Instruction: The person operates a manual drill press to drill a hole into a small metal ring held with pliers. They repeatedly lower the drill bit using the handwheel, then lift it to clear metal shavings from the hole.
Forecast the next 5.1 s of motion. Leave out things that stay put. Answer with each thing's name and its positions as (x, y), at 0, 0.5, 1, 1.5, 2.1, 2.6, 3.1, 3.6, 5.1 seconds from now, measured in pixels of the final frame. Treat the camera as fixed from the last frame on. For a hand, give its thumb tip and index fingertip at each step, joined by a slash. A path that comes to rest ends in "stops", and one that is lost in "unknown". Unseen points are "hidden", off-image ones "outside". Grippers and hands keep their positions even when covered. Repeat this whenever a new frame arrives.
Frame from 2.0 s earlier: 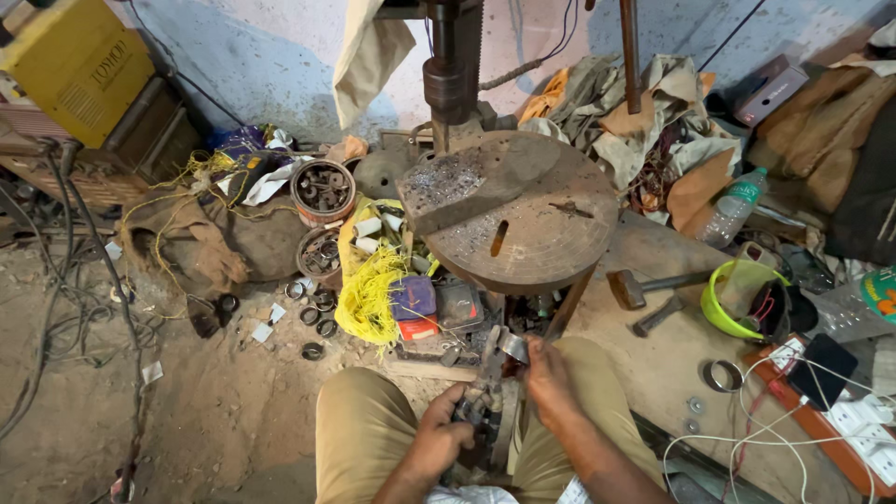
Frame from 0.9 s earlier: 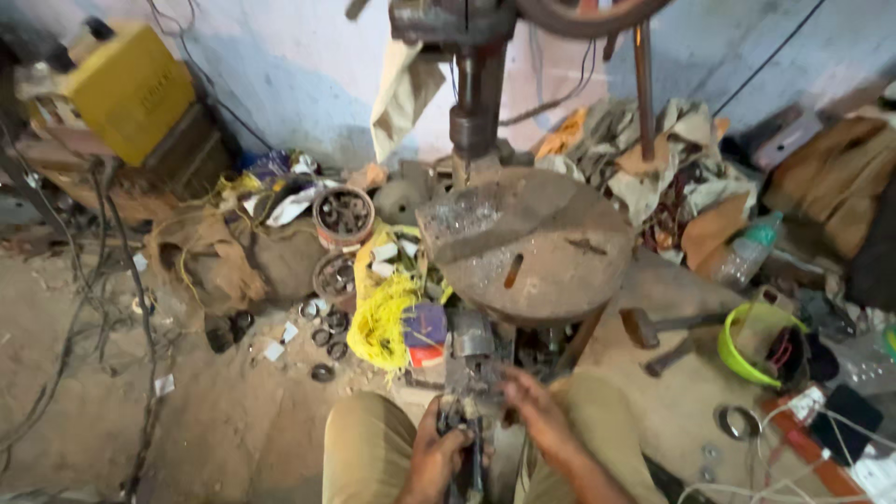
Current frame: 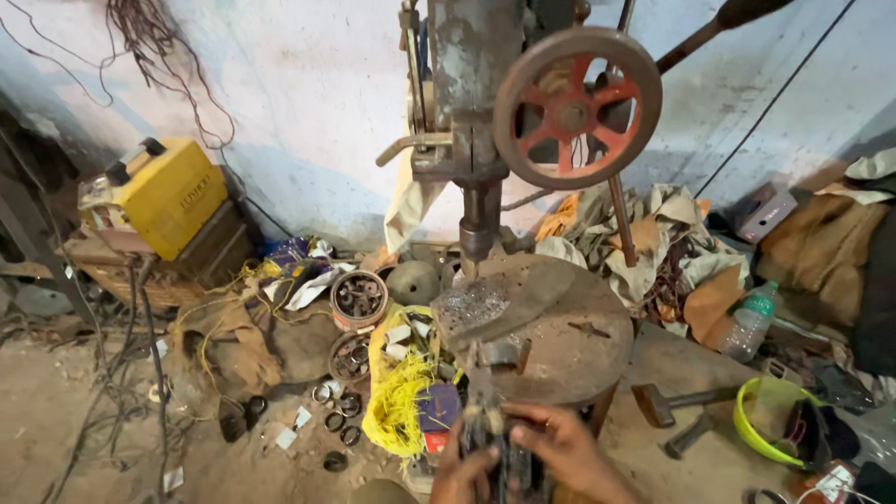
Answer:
metal pliers with dark handles: (484, 427) (469, 353) stops
small shiny metal ring: (497, 354) (480, 298) (478, 301) stops
drill press feed lever with black knob: (700, 38) (700, 38) (723, 42) (717, 58) (722, 81) (705, 102) (706, 100) (666, 196) (649, 192)
left hand: (491, 446)/(481, 405) (471, 358)/(470, 337) (475, 353)/(482, 357) (479, 356)/(486, 362) (479, 356)/(487, 365) (478, 356)/(486, 362) (479, 354)/(483, 362) (476, 365)/(486, 373) (479, 364)/(494, 366)
right hand: (514, 433)/(502, 415) (815, 131)/(837, 73) outside outside/(781, 29) (793, 26)/(784, 85) (794, 56)/(783, 117) (775, 64)/(779, 115) (710, 247)/(709, 285) (606, 237)/(599, 219)

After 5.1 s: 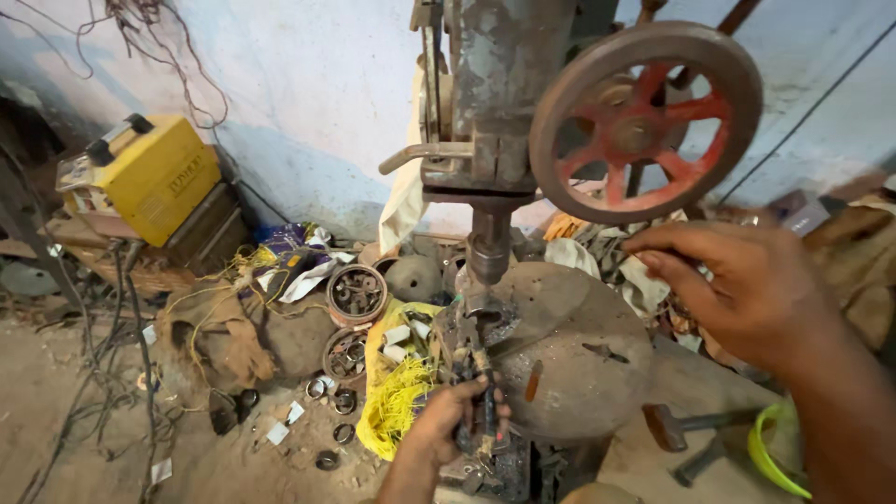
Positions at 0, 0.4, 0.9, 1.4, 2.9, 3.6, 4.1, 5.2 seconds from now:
drill press feed lever with black knob: (696, 216) (704, 218) (698, 227) (691, 214) (676, 196) (706, 152) (704, 167) (679, 185)
left hand: (482, 379)/(498, 381) (486, 380)/(497, 378) (493, 383)/(505, 382) (487, 375)/(496, 375) (472, 369)/(483, 370) (465, 367)/(480, 374) (467, 368)/(486, 368) (481, 376)/(470, 365)
right hand: (643, 266)/(634, 244) (644, 278)/(629, 263) (666, 261)/(656, 256) (649, 243)/(655, 229) (638, 236)/(637, 221) (625, 245)/(658, 180) (630, 242)/(660, 202) (631, 244)/(665, 203)

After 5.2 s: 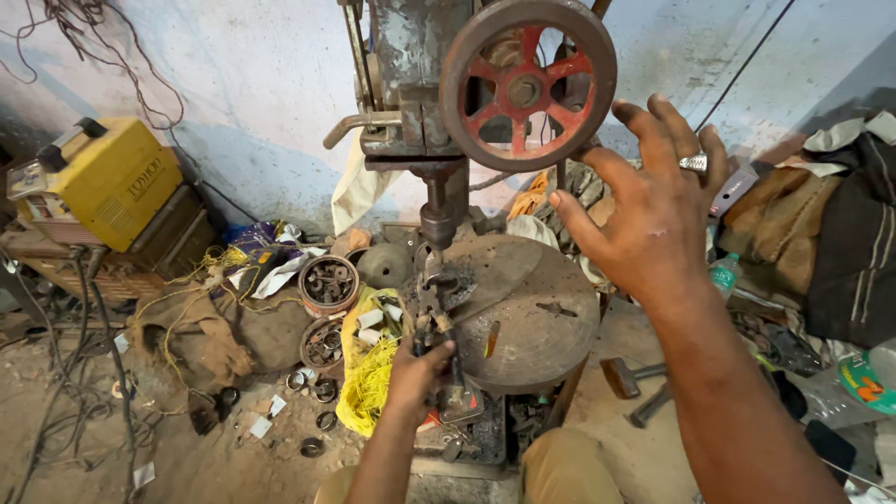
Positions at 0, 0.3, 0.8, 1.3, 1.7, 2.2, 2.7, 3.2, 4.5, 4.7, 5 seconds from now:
metal pliers with dark handles: (437, 332) (445, 329) (451, 332) (451, 332) (451, 332) (443, 349) (459, 411) (479, 420) (438, 340) stops
drill press feed lever with black knob: (594, 144) (593, 143) (595, 143) (597, 148) (598, 160) stops
left hand: (449, 344)/(439, 336) (465, 340)/(451, 333) (454, 354)/(415, 332) (438, 307)/(418, 245) (439, 333)/(408, 284) (482, 370)/(431, 347) (455, 420)/(463, 406) (478, 435)/(482, 395) (436, 362)/(436, 329) (433, 359)/(436, 333) (432, 346)/(454, 345)
right hand: (558, 200)/(584, 162) (555, 203)/(582, 160) (556, 203)/(586, 163) (560, 206)/(590, 169) (560, 226)/(569, 206) (560, 225)/(570, 201) (562, 224)/(574, 200) (563, 225)/(573, 202) (561, 229)/(572, 201) (561, 229)/(570, 202) (564, 220)/(576, 197)

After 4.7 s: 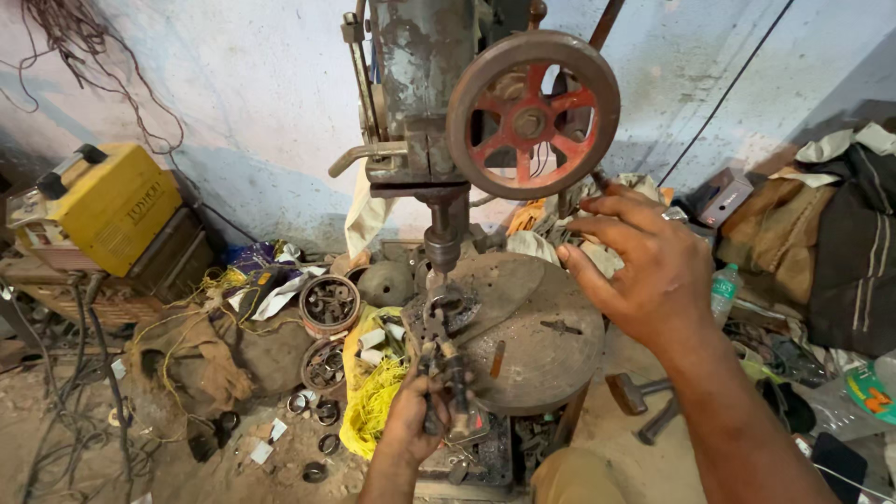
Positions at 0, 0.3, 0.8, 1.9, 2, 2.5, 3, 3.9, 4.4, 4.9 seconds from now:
drill press feed lever with black knob: (602, 182) (604, 183) (603, 184) (607, 188) (612, 194) (621, 158) (616, 189) (608, 216) (614, 202) (608, 212)
left hand: (438, 380)/(440, 353) (436, 366)/(458, 365) (454, 374)/(459, 363) (452, 365)/(456, 371) (453, 366)/(455, 370) stops
right hand: (566, 250)/(574, 223) (568, 241)/(579, 218) (573, 243)/(583, 216) (573, 220)/(593, 234) (591, 210)/(602, 218) (629, 139)/(651, 188) (632, 195)/(655, 241) (609, 209)/(612, 220) (646, 228)/(633, 242) (644, 234)/(624, 239)

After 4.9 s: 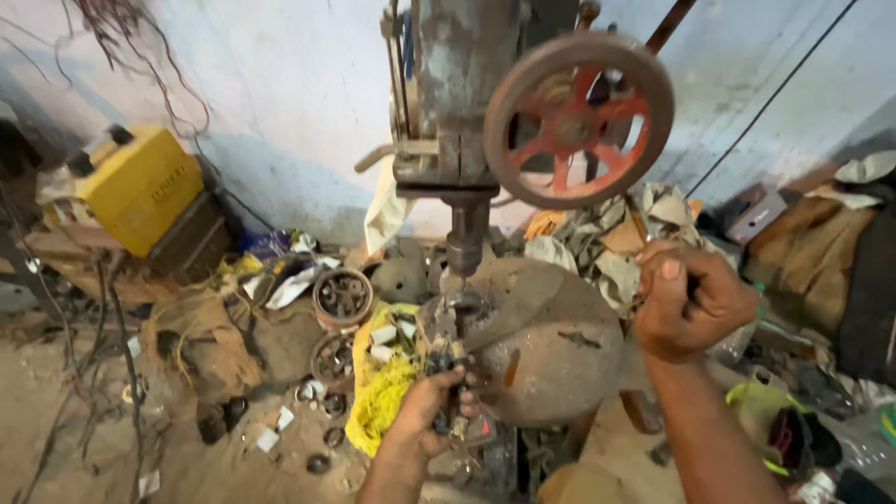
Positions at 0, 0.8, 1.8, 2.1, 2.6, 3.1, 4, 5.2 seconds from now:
drill press feed lever with black knob: (641, 227) (638, 215) (636, 208) (631, 203) (620, 208) (616, 220) (623, 214) (623, 212)
right hand: (681, 253)/(657, 256) (666, 238)/(650, 250) (629, 242)/(639, 247) (583, 254)/(616, 276) (591, 256)/(599, 241) (584, 258)/(592, 239) (588, 259)/(591, 246) (589, 262)/(598, 244)

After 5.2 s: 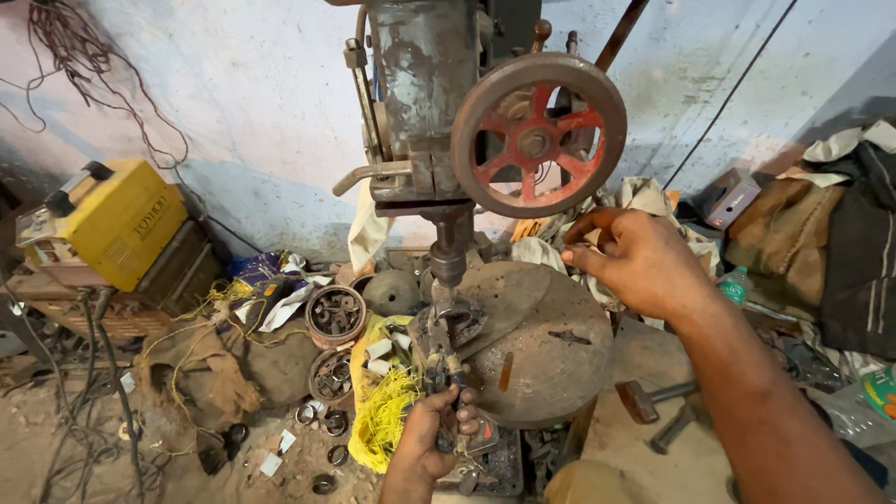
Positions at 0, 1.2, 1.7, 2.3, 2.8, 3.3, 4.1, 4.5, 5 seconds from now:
drill press feed lever with black knob: (599, 210) (604, 220) (604, 219) (604, 217) (602, 219) (602, 219) (683, 125) (624, 208) (668, 106)
right hand: (570, 261)/(579, 243) (575, 252)/(572, 241) (574, 251)/(574, 245) (577, 247)/(571, 244) (576, 246)/(568, 240) (581, 251)/(570, 244) (548, 250)/(554, 239) (603, 239)/(627, 211) (712, 4)/(705, 34)

